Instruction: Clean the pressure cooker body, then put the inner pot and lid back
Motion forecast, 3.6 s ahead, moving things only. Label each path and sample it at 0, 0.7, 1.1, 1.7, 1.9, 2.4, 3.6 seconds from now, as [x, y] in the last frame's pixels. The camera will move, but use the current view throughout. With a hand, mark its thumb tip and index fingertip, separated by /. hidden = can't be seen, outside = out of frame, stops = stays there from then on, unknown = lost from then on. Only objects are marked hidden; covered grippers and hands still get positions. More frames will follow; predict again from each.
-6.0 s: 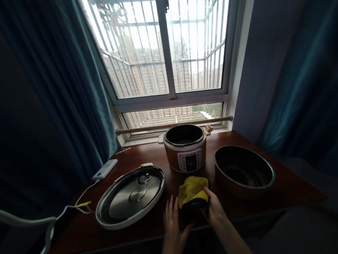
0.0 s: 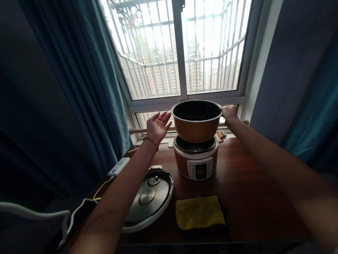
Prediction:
orange and black inner pot: [196, 121] [195, 134] [195, 136] [195, 139] stops
left hand: [160, 113]/[166, 111] [164, 126]/[168, 125] [165, 129]/[170, 129] [167, 134]/[172, 134] [167, 135]/[172, 135] [169, 137]/[172, 136] [181, 142]/[179, 143]

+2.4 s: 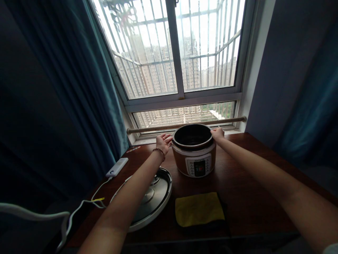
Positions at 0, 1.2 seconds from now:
left hand: [166, 135]/[169, 134] [178, 140]/[176, 141]

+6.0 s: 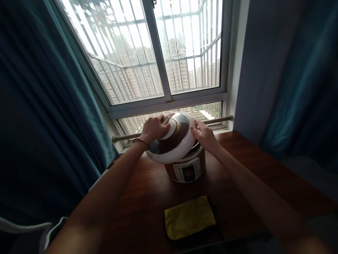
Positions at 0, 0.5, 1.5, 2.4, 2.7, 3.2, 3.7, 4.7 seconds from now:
pressure cooker lid: [171, 138] [180, 138] [181, 140] stops
left hand: [169, 123]/[164, 123] [183, 124]/[179, 123] [183, 128]/[180, 127] [185, 129]/[181, 127] [184, 129]/[181, 128] [186, 129]/[181, 127] [184, 129]/[181, 128] [157, 138]/[159, 142]
right hand: [192, 128]/[192, 121] [197, 130]/[197, 128] [198, 134]/[199, 131] [199, 135]/[199, 131] [198, 136]/[198, 131] [207, 130]/[209, 126] [207, 128]/[204, 133] [171, 136]/[173, 129]

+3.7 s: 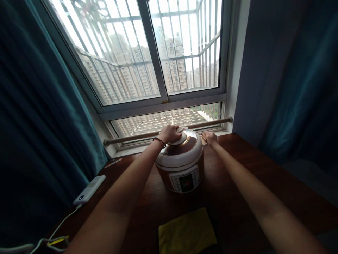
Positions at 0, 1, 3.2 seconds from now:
left hand: [181, 134]/[178, 132] [152, 143]/[154, 147] [150, 151]/[154, 148]
right hand: [206, 131]/[203, 137] [167, 141]/[169, 133] [168, 134]/[170, 132]

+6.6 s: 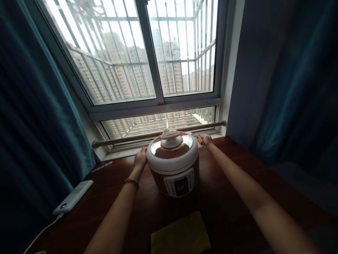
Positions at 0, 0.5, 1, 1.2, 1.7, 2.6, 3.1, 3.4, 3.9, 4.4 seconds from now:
yellow cleaning cloth: [180, 235] [180, 235] [180, 235] [180, 235] [180, 235] [188, 234] [200, 233] [215, 227] [247, 215] [258, 214]
left hand: [144, 147]/[150, 148] [142, 147]/[149, 148] [142, 148]/[149, 149] [142, 147]/[149, 149] [142, 147]/[148, 147] [168, 252]/[166, 226] outside/[187, 247] outside/[199, 248] outside/[196, 243] outside/[196, 244]

